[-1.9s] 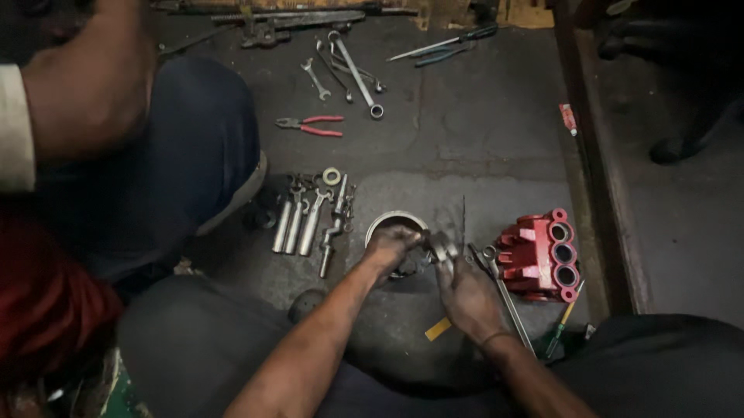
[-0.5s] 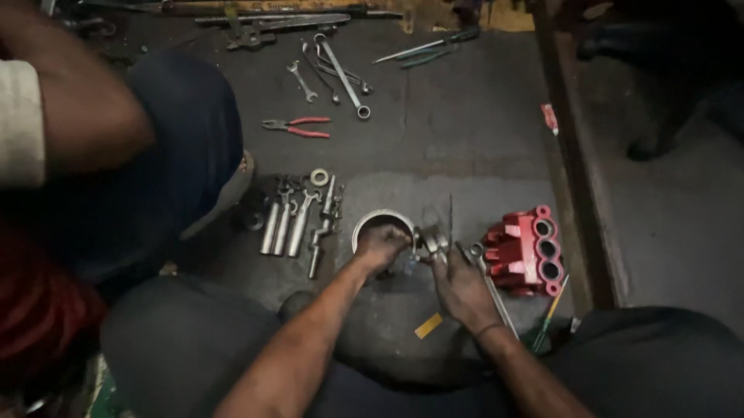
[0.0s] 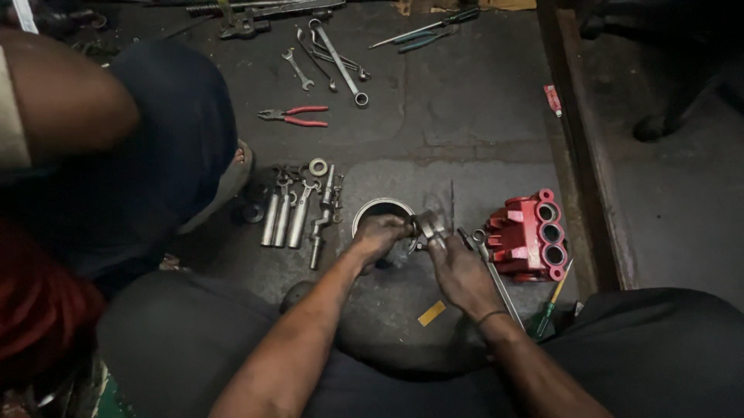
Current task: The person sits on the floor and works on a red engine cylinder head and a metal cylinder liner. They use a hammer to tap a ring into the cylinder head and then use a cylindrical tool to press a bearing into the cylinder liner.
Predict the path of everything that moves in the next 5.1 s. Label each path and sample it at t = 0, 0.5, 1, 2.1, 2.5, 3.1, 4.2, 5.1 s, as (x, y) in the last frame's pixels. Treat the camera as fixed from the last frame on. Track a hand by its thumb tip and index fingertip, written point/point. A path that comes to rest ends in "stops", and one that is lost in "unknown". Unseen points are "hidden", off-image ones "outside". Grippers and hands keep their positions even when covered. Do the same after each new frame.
claw hammer: (435, 235) (438, 233) (430, 241) (461, 246) (454, 227) (438, 235) (455, 219) (437, 235)
small dark ring: (413, 225) (415, 224) (411, 223) (418, 209) (406, 213) (401, 223) (411, 222) (413, 219)
left hand: (408, 229)/(407, 228) (406, 229)/(406, 225) (407, 228)/(407, 224) (413, 216)/(423, 218) (405, 220)/(411, 218) (413, 241)/(417, 232) (406, 235)/(400, 228) (416, 233)/(403, 228)
right hand: (435, 243)/(448, 244) (439, 243)/(450, 239) (429, 246)/(441, 252) (425, 228)/(426, 222) (428, 251)/(437, 231) (426, 258)/(439, 242) (438, 231)/(446, 216) (435, 246)/(447, 231)

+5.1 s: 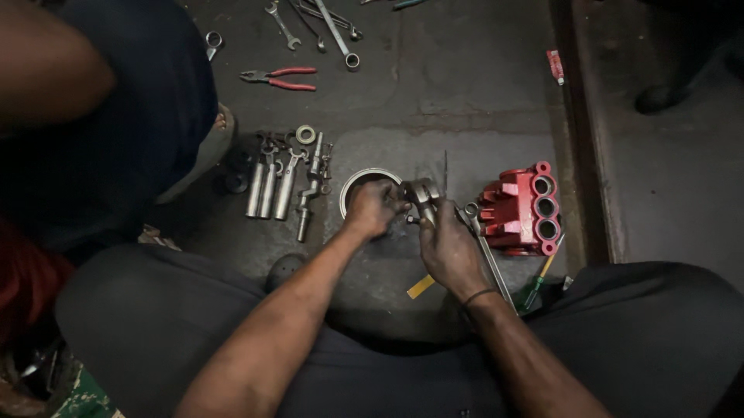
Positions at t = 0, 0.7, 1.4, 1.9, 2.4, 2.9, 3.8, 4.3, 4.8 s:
claw hammer: (425, 207) (426, 203) (423, 269) (406, 287) (399, 285) stops
small dark ring: (403, 193) (405, 189) (387, 197) (380, 202) (373, 204) (365, 192) (381, 190) (413, 185) (404, 177)
blue-grey rag: (393, 236) (395, 229) (383, 240) (375, 241) (373, 246) (369, 233) (376, 232) (396, 232) (390, 227)
left hand: (406, 207)/(393, 202) (399, 204)/(394, 200) (396, 211)/(383, 202) (391, 210)/(374, 202) (387, 215)/(374, 202) (376, 193)/(362, 193) (387, 198)/(378, 198) (418, 206)/(408, 202) (401, 203)/(391, 192)
right hand: (425, 220)/(438, 204) (427, 222)/(438, 213) (415, 258)/(422, 264) (396, 268)/(397, 266) (433, 198)/(429, 204) (477, 201)/(477, 209) (522, 157)/(512, 171) (418, 186)/(421, 190) (412, 177)/(418, 166)

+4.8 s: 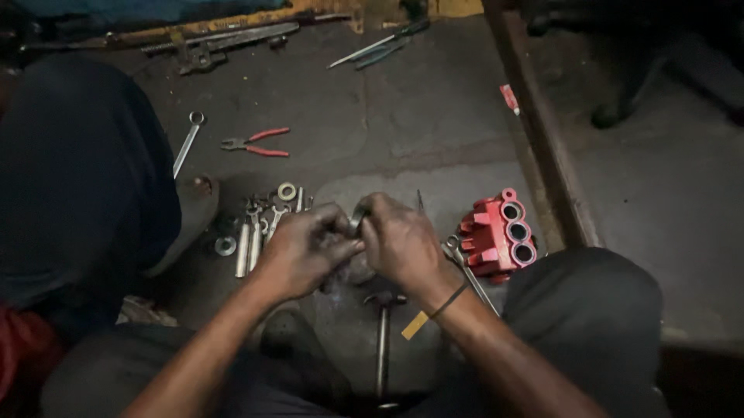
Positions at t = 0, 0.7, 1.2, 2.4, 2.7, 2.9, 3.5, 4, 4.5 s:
small dark ring: (357, 223) (341, 232) (341, 218) (344, 187) (338, 197) (336, 193) (325, 192) (336, 194) (327, 192)
blue-grey rag: (349, 273) (317, 289) hidden (355, 180) (361, 189) (358, 183) (416, 153) (355, 197) (389, 171)
left hand: (357, 248)/(346, 239) (346, 251)/(337, 240) (345, 218)/(339, 218) (330, 182)/(345, 198) (325, 181)/(336, 208) (324, 178)/(332, 209) (310, 176)/(323, 216) (327, 181)/(326, 216) (308, 177)/(324, 216)
right hand: (364, 222)/(368, 211) (351, 229)/(363, 228) (346, 223)/(356, 216) (348, 188)/(352, 181) (368, 179)/(362, 176) (361, 179)/(354, 169) (399, 158)/(397, 139) (360, 181)/(352, 168) (392, 151)/(386, 141)

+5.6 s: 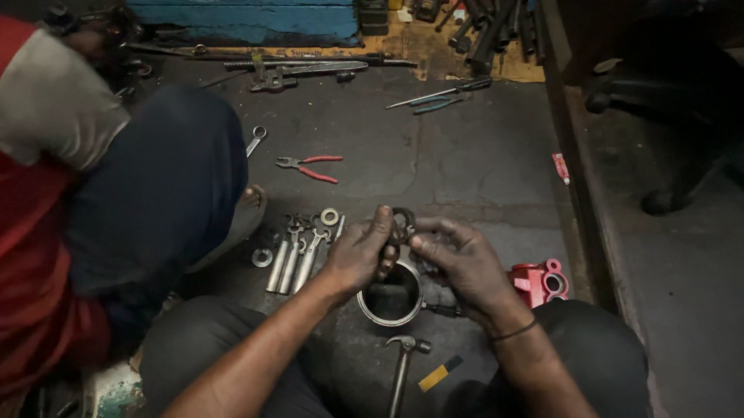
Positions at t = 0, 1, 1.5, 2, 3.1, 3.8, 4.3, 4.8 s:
small dark ring: (399, 224) (395, 233) (404, 239) (405, 249) (238, 201) (149, 174) (202, 189) (331, 211)
steel piston with connecting rod: (307, 262) (307, 262) (307, 262) (307, 262) (307, 262) (307, 262) (236, 176) (468, 269)
blue-grey rag: (432, 262) hidden hidden hidden (243, 268) (156, 223) (190, 252) (304, 267)
left hand: (384, 209)/(394, 248) (396, 250)/(398, 223) (406, 264)/(407, 222) (406, 259)/(399, 245) (231, 201)/(244, 212) (146, 188)/(162, 160) (205, 208)/(206, 180) (312, 205)/(332, 210)
right hand: (416, 245)/(408, 230) (432, 234)/(426, 226) (414, 247)/(413, 237) (416, 254)/(422, 238) (313, 276)/(315, 258) (293, 254)/(302, 249) (284, 243)/(275, 239) (439, 291)/(435, 263)

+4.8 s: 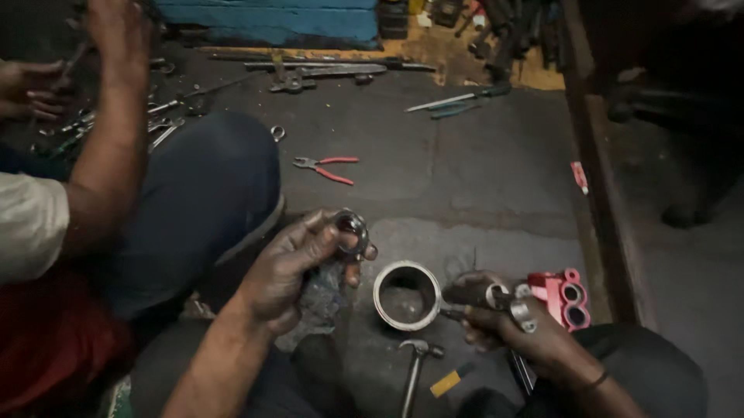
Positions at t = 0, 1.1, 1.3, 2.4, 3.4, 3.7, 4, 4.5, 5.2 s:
small dark ring: (350, 233) (424, 232) (423, 229) (401, 240) (401, 252) (393, 235) (397, 240) (391, 243) (386, 250)
steel piston with connecting rod: (498, 300) (450, 286) (447, 282) (417, 266) (418, 286) (411, 268) (422, 282) (415, 280) (411, 279)
blue-grey rag: (322, 294) (397, 295) (399, 297) hidden hidden hidden hidden hidden hidden
left hand: (330, 229)/(350, 232) (423, 226)/(436, 238) (414, 218)/(437, 239) (423, 243)/(410, 226) (414, 247)/(411, 245) (395, 221)/(412, 235) (414, 242)/(420, 238) (414, 247)/(404, 243) (402, 251)/(398, 248)
right hand: (457, 309)/(451, 278) (454, 325)/(464, 261) (452, 325)/(462, 260) (415, 281)/(420, 255) (414, 295)/(427, 301) (426, 278)/(415, 308) (432, 273)/(416, 312) (412, 288)/(411, 300) (409, 298)/(436, 284)

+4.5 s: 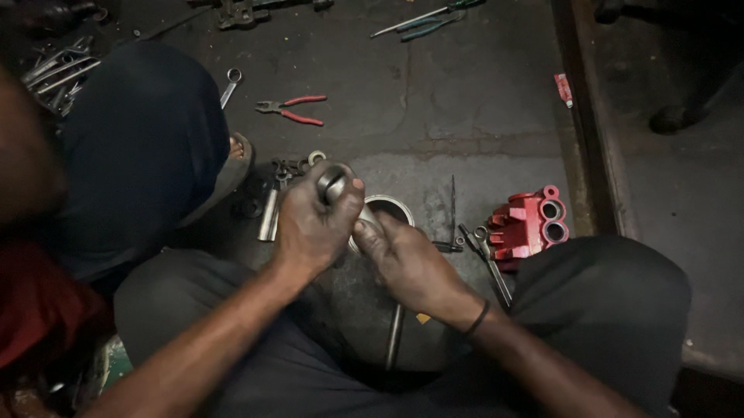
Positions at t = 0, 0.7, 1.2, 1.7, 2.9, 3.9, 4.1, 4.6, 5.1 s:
small dark ring: (335, 183) (332, 192) (331, 189) (345, 159) (331, 151) (347, 155) (348, 158) (346, 153) (320, 152)
steel piston with connecting rod: (367, 221) (365, 222) (363, 212) (379, 201) (375, 202) (379, 200) (381, 201) (388, 188) (357, 196)
blue-grey rag: hidden hidden hidden hidden (319, 225) hidden hidden (347, 221) hidden
left hand: (358, 185)/(350, 182) (347, 191)/(347, 190) (348, 180)/(343, 186) (333, 167)/(368, 152) (313, 147)/(343, 166) (373, 156)/(366, 147) (376, 154)/(369, 141) (378, 156)/(374, 148) (341, 142)/(337, 140)
right hand: (357, 227)/(364, 242) (359, 239)/(389, 223) (356, 236)/(388, 219) (366, 220)/(377, 204) (384, 247)/(389, 176) (376, 234)/(393, 175) (378, 231)/(397, 180) (385, 210)/(411, 199) (350, 209)/(359, 227)

